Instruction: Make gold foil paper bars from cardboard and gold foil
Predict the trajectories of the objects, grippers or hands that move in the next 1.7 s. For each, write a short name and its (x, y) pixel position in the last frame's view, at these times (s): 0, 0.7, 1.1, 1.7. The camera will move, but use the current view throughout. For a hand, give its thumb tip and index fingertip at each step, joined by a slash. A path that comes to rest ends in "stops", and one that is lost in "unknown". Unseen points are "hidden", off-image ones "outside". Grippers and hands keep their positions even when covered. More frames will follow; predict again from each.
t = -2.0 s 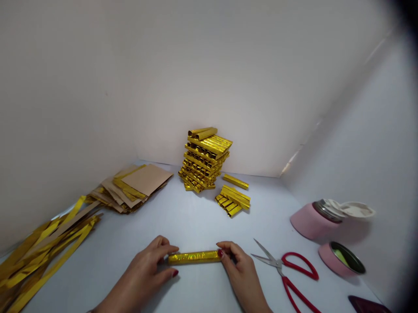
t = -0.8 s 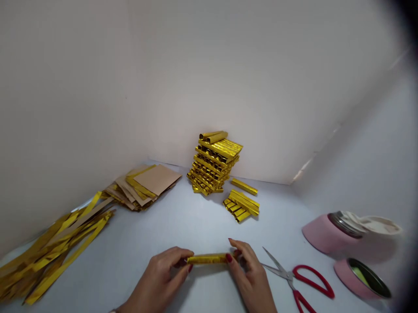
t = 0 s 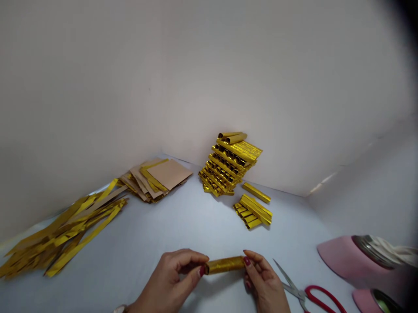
rolled gold foil tube: (226, 264) (224, 259) (221, 258) (219, 257)
left hand: (204, 269)/(212, 268) (201, 256)/(199, 264) (200, 251)/(200, 264) (201, 250)/(199, 258)

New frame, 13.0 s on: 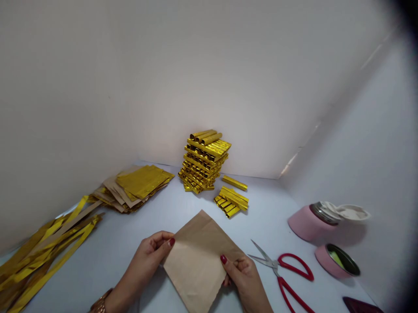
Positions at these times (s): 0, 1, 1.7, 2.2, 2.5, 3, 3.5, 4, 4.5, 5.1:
brown-backed gold foil sheet: (199, 260) (201, 254) (199, 253) (197, 253) stops
left hand: (177, 239)/(178, 242) (183, 271)/(192, 254) (191, 283)/(193, 288) (186, 281)/(183, 290) (179, 272)/(175, 281) (177, 269)/(172, 280) (183, 294)/(199, 284) outside/(196, 282) outside/(180, 280) outside/(178, 279)
right hand: (221, 255)/(220, 265) (219, 254)/(214, 254) (210, 290)/(202, 281) (215, 282)/(213, 292) (220, 278)/(221, 287) (222, 274)/(222, 284) (223, 272)/(224, 279) outside/(194, 283) outside/(213, 278) (226, 311)/(220, 281)

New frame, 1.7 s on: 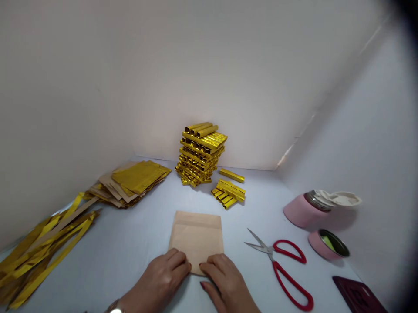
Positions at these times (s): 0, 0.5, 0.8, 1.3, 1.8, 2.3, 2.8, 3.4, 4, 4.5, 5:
brown-backed gold foil sheet: (197, 243) (195, 243) (195, 241) (195, 240) (195, 241) (194, 241) (194, 242) (194, 241) (190, 237) stops
left hand: (190, 270)/(191, 275) (184, 268)/(182, 277) (178, 261)/(174, 269) (176, 259)/(172, 269) (182, 281)/(197, 271) (181, 311)/(194, 269) (168, 307)/(178, 268) (168, 303)/(177, 268) (176, 283)/(185, 256) (182, 299)/(183, 259) (171, 300)/(176, 263)
right hand: (208, 276)/(200, 269) (213, 269)/(211, 277) (218, 265)/(218, 273) (219, 261)/(220, 270) (220, 260)/(221, 266) (195, 307)/(193, 270) (217, 298)/(211, 265) (223, 294)/(218, 268) (217, 281)/(212, 254) (218, 279)/(213, 254) (213, 288)/(203, 260)

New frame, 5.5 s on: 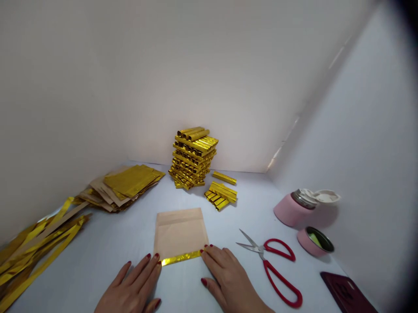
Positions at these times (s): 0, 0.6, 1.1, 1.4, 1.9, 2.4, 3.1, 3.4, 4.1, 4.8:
brown-backed gold foil sheet: (181, 236) (181, 233) (170, 230) stops
red-handled scissors: (260, 250) (260, 250) (258, 250) (258, 250) (258, 257) (260, 256) (263, 242) (241, 248) (245, 250) (221, 238)
left hand: (158, 293)/(166, 266) (196, 285)/(210, 253) (192, 273)/(200, 241) stops

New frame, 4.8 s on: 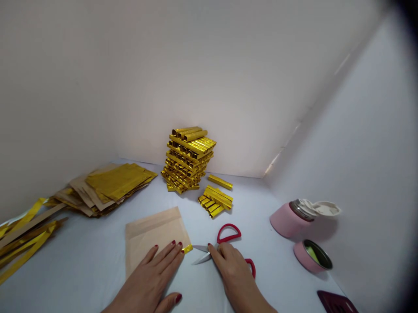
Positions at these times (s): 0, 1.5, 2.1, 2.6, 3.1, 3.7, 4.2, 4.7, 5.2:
red-handled scissors: (213, 250) (212, 251) (213, 253) (213, 250) (212, 249) (207, 253) (206, 254) stops
left hand: (178, 295)/(189, 254) (192, 288)/(195, 247) (191, 288)/(195, 245) (190, 287)/(193, 243) unknown
right hand: (223, 259)/(209, 247) (221, 261)/(209, 248) (221, 263)/(210, 251) (222, 259)/(211, 246) (221, 258)/(210, 244) (215, 259)/(205, 248) (215, 262)/(204, 249) stops

